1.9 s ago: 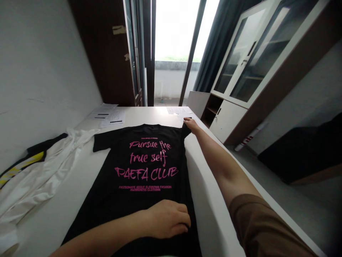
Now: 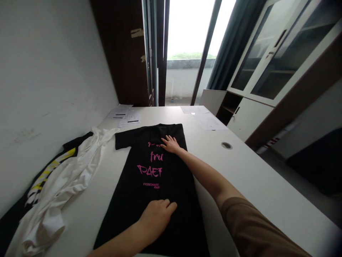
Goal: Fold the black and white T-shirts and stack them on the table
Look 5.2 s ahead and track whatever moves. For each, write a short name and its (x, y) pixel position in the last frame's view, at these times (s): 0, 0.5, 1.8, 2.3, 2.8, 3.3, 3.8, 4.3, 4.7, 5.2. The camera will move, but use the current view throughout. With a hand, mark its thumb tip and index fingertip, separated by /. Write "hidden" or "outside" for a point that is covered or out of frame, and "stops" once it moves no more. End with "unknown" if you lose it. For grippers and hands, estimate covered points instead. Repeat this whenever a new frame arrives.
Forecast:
black T-shirt with pink lettering: (159, 173) (160, 175) (148, 167) (157, 171) (166, 172) stops
left hand: (167, 215)/(176, 210) (153, 193)/(158, 186) (115, 193)/(114, 193) (138, 195)/(140, 178) (168, 219)/(180, 204) (177, 225)/(174, 220) (178, 218)/(177, 217) (180, 222)/(184, 218) (181, 238)/(188, 215) (175, 221)/(183, 205)
right hand: (160, 146)/(161, 139) (157, 146)/(156, 140) (127, 130)/(126, 132) (162, 120)/(161, 120) unknown

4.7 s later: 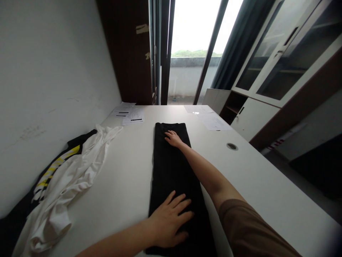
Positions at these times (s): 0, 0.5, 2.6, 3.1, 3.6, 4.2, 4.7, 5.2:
black T-shirt with pink lettering: (174, 171) (174, 171) (186, 210) (184, 188) (173, 166) stops
left hand: (189, 239)/(195, 216) (183, 223)/(190, 206) outside (157, 154)/(165, 161) (157, 134)/(160, 139) (151, 138)/(150, 138) (167, 148)/(165, 142) (162, 144)/(158, 139)
right hand: (165, 138)/(165, 133) (168, 145)/(167, 139) outside/(207, 252) (190, 156)/(185, 162) unknown

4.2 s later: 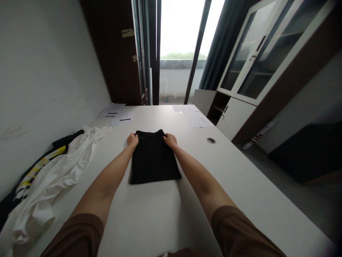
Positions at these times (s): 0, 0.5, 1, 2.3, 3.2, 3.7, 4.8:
black T-shirt with pink lettering: (153, 157) (155, 158) (153, 158) (153, 158) (153, 158) (153, 161) (153, 165)
left hand: (137, 135)/(137, 135) (153, 144)/(151, 139) (148, 141)/(145, 136) (139, 147)/(140, 141) (136, 180)/(139, 171) (132, 192)/(137, 186) (153, 180)/(153, 169)
right hand: (164, 136)/(165, 137) (162, 135)/(160, 133) (155, 140)/(158, 136) (150, 165)/(149, 155) (177, 168)/(174, 164) (176, 179)/(171, 174) (157, 182)/(155, 169)

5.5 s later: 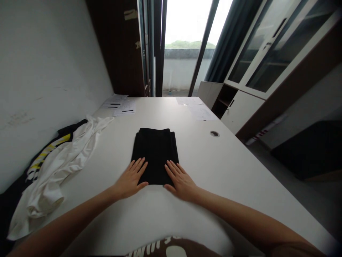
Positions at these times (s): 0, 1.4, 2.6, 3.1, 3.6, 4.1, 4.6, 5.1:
black T-shirt with pink lettering: (156, 156) (156, 156) (153, 154) (187, 142) (212, 138) (215, 139) stops
plain white T-shirt: (64, 158) (64, 158) (64, 158) (64, 158) (64, 158) (64, 158) (61, 163) (82, 164)
left hand: (148, 183)/(149, 164) (144, 138)/(141, 132) (133, 151)/(133, 144) (134, 152)/(134, 144) (134, 152)/(134, 144) (128, 150)/(129, 143) (90, 151)/(89, 151) (146, 149)/(146, 151)
right hand: (165, 187)/(164, 166) (161, 141)/(163, 134) (167, 147)/(164, 139) (200, 135)/(194, 129) (223, 133)/(225, 131) (196, 141)/(197, 136) (195, 141)/(198, 135) (175, 143)/(174, 137)

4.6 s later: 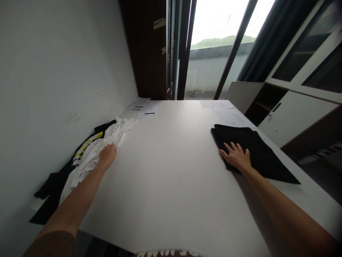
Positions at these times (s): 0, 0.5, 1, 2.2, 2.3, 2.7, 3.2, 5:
plain white T-shirt: (96, 157) (110, 163) (178, 188) (182, 195) (180, 193) (169, 195) (173, 181) (171, 143)
left hand: (116, 148)/(115, 148) (165, 153)/(165, 155) (169, 149)/(170, 149) (185, 216)/(189, 197) (181, 219)/(189, 201) (155, 152)/(155, 154) (165, 151)/(160, 140) (77, 97)/(78, 98)
right hand: (221, 151)/(225, 144) (197, 150)/(196, 144) (196, 144)/(195, 140) (164, 147)/(169, 142) (166, 146)/(168, 143) (173, 136)/(171, 138) (208, 127)/(207, 128) unknown

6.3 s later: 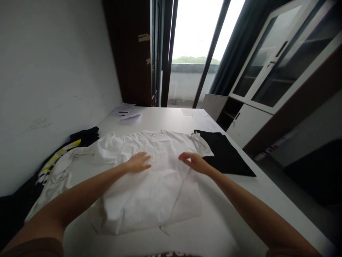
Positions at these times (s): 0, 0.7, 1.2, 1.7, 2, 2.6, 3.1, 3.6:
plain white T-shirt: (151, 177) (153, 174) (156, 169) (157, 166) (157, 163) (157, 161) (157, 164) (157, 164)
left hand: (150, 165)/(150, 156) (151, 158)/(152, 149) (152, 150)/(152, 143) (152, 230)/(155, 219) (152, 195)/(150, 179) (144, 167)/(146, 168) (149, 195)/(148, 175) (142, 185)/(148, 182)
right hand: (183, 159)/(181, 161) (192, 226)/(185, 222) (208, 208)/(207, 209) (211, 185)/(209, 188) (210, 187)/(209, 190) (214, 180)/(208, 179) (216, 180)/(210, 178) (217, 181)/(211, 177)

